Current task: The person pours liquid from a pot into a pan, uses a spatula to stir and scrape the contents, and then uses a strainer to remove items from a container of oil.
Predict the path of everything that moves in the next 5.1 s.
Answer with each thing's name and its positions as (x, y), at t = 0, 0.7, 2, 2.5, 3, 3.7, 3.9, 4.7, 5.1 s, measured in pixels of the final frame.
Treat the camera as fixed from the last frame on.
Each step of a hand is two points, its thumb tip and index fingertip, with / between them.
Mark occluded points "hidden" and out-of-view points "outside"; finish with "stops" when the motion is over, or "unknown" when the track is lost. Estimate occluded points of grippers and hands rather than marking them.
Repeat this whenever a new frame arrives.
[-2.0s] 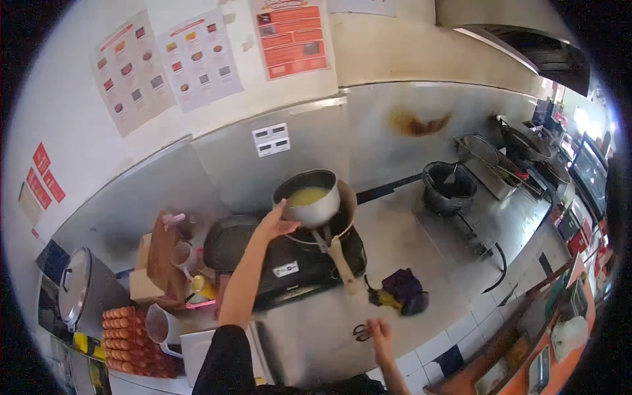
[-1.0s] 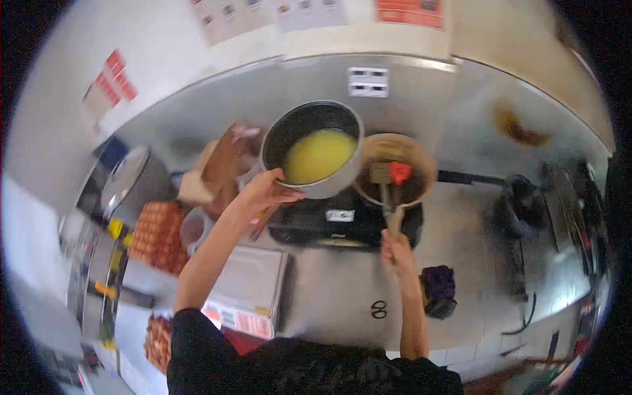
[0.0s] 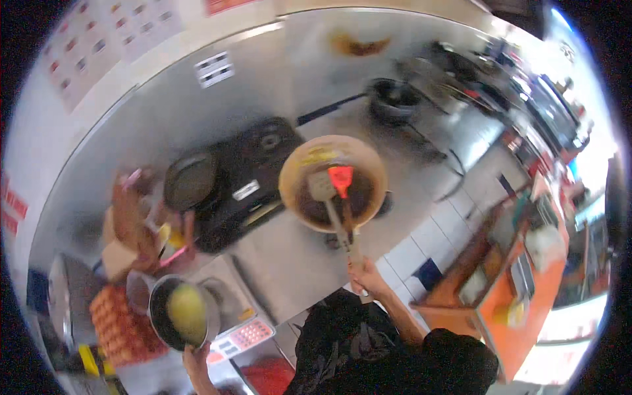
metal pot with yellow liquid: (184, 313) hidden hidden hidden hidden hidden hidden (200, 310) (200, 310)
beige frying pan: (333, 184) (444, 204) (484, 144) (477, 137) stops
red slotted spatula: (342, 185) (342, 185) (342, 185) (342, 185) (479, 137) stops
grey slotted spatula: (325, 196) (325, 196) (482, 143) (471, 141) (471, 134) (479, 133) (475, 132) (440, 187) (227, 191)
left hand: (192, 344)/(191, 337) (371, 247)/(365, 243) (488, 160)/(485, 158) (480, 154)/(473, 150) (478, 145)/(470, 140) (484, 149)/(479, 144) (481, 154)/(480, 147) (448, 175)/(436, 175) (273, 201)/(257, 203)
right hand: (348, 270)/(349, 266) (432, 273)/(431, 274) (491, 185)/(490, 187) (492, 171)/(487, 175) (489, 153)/(491, 155) (488, 152)/(489, 153) (489, 152)/(490, 152) (488, 110)/(485, 114) (458, 138)/(456, 146)

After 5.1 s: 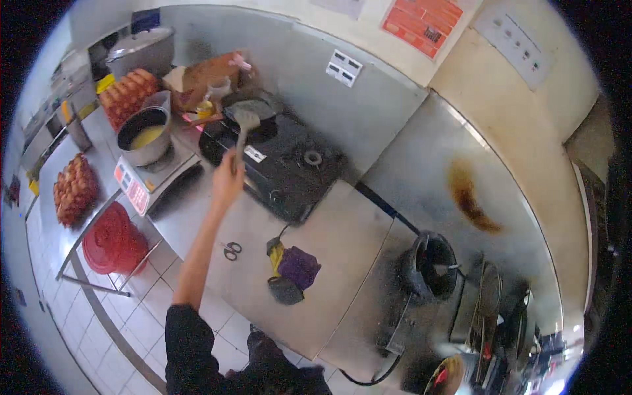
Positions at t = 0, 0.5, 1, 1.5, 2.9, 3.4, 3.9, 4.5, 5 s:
red slotted spatula: (439, 379) (439, 379) (439, 379) (440, 380) (433, 364) (433, 358) (434, 357) (439, 356) (433, 356)
grey slotted spatula: (244, 129) (235, 106) hidden hidden hidden hidden hidden hidden hidden
left hand: (242, 166)/(237, 153) (234, 120)/(235, 118) (307, 266)/(311, 256) (435, 393)/(437, 390) (437, 380)/(440, 372) (434, 373)/(437, 367) (436, 373)/(440, 366) (440, 369)/(444, 364) (441, 369)/(442, 363)
right hand: (421, 358)/(411, 360) outside outside outside (396, 385)/(392, 383) outside/(397, 394) outside outside outside

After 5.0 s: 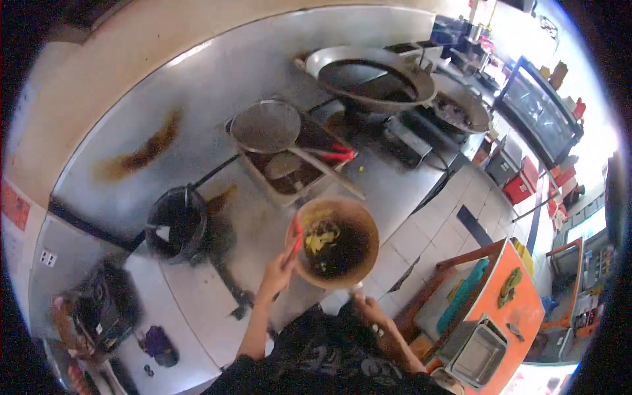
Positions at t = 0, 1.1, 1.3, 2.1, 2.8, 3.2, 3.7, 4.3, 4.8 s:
red slotted spatula: (296, 242) (305, 229) (300, 231) (291, 228) (306, 229) (283, 271) (297, 268) (307, 255) (311, 247)
left hand: (295, 258)/(294, 248) (296, 248)/(297, 240) (289, 247)/(291, 241) (282, 240)/(287, 231) (286, 243)/(288, 240) (267, 285)/(275, 274) (287, 282)/(295, 269) (298, 272)/(306, 255) (298, 264)/(302, 253)
right hand: (356, 296)/(357, 306) (353, 298)/(359, 309) (351, 299)/(358, 310) (359, 297)/(364, 305) (372, 288)/(380, 293) (374, 275)/(384, 278) (374, 275)/(383, 278) (364, 287)/(372, 288) (365, 286)/(373, 287)

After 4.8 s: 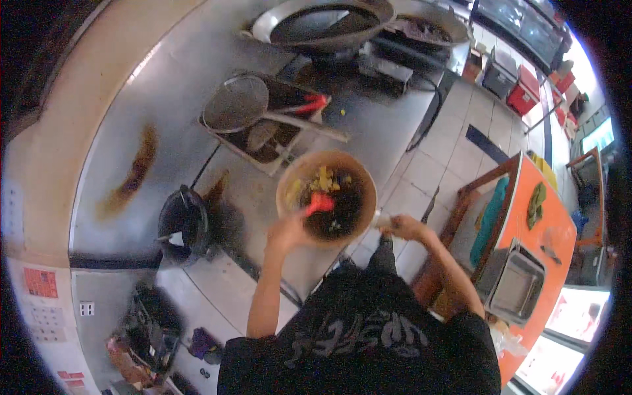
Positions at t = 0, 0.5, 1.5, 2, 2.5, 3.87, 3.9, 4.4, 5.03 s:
beige frying pan: (326, 197) (328, 198) (322, 199) (323, 202) (326, 199) (318, 206) stops
red slotted spatula: (317, 205) (322, 226) (290, 197) (283, 206) (299, 183) (328, 186) (332, 190) (338, 213) (344, 207)
left hand: (304, 226)/(307, 214) (307, 242)/(316, 230) (286, 230)/(287, 217) (284, 222)/(284, 212) (286, 214)/(288, 205) (323, 215)/(323, 204) (327, 218)/(327, 207) (332, 235)/(334, 225) (336, 232)/(340, 221)
right hand: (380, 234)/(391, 233) (382, 226)/(394, 224) (353, 246)/(357, 255) (356, 245)/(360, 253) (365, 243)/(370, 252) (359, 249)/(365, 254) (361, 249)/(367, 253) (367, 241)/(379, 247) (367, 245)/(376, 252)

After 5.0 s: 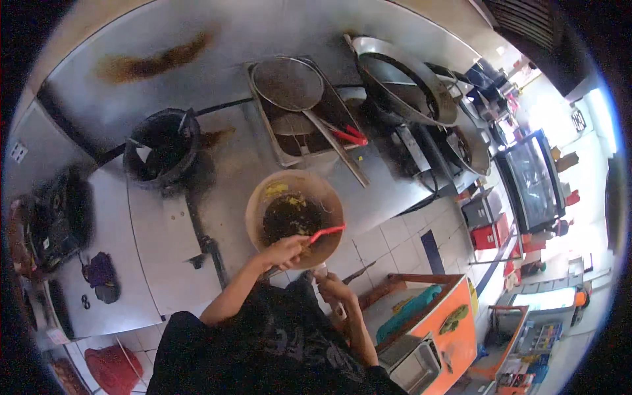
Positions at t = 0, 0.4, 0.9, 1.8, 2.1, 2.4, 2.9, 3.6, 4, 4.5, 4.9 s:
beige frying pan: (294, 219) (294, 219) (292, 218) (399, 248) (377, 115) (350, 88) (312, 73) (299, 77) (295, 75) (309, 79) (304, 76)
red slotted spatula: (321, 232) (285, 255) (297, 206) (399, 221) (376, 90) (337, 94) (317, 68) (288, 90) (286, 93) (307, 87) (314, 99)
left hand: (303, 248)/(308, 240) (269, 259)/(277, 250) (280, 233)/(288, 216) (356, 260)/(363, 232) (346, 132)/(347, 112) (315, 118)/(313, 104) (297, 99)/(298, 88) (265, 106)/(270, 94) (254, 108)/(257, 99) (273, 99)/(281, 91) (280, 99)/(282, 94)
right hand: (317, 273)/(319, 283) (313, 271)/(315, 282) (310, 274)/(310, 279) (373, 316)/(370, 321) (372, 205)/(374, 198) (367, 161)/(372, 153) (338, 127)/(344, 120) (337, 127)/(342, 115) (337, 125)/(344, 110) (343, 127)/(348, 118) (343, 125)/(351, 115)

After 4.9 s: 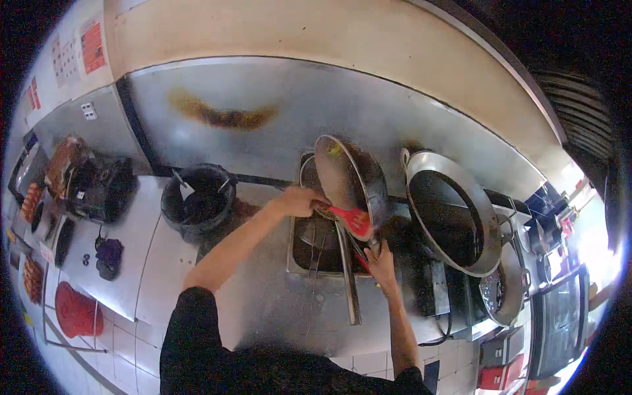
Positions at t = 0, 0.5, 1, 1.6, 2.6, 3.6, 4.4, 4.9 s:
beige frying pan: (351, 188) (361, 190) (366, 189) (351, 191) (341, 198) (207, 180) (200, 188) (195, 186)
red slotted spatula: (349, 217) (362, 219) (358, 216) (341, 173) (315, 202) (141, 274) (129, 259) (129, 259)
left hand: (314, 206)/(320, 202) (327, 219)/(335, 210) (322, 216)/(328, 207) (316, 209)/(321, 190) (294, 206)/(300, 200) (148, 300)/(150, 301) (156, 294)/(156, 292) (189, 305)/(188, 307)
right hand: (370, 252)/(383, 243) (368, 257)/(375, 247) (367, 259)/(376, 253) (361, 261)/(372, 253) (371, 264)/(382, 252) (196, 241)/(199, 241) (188, 232)/(185, 240) (206, 317)/(212, 318)

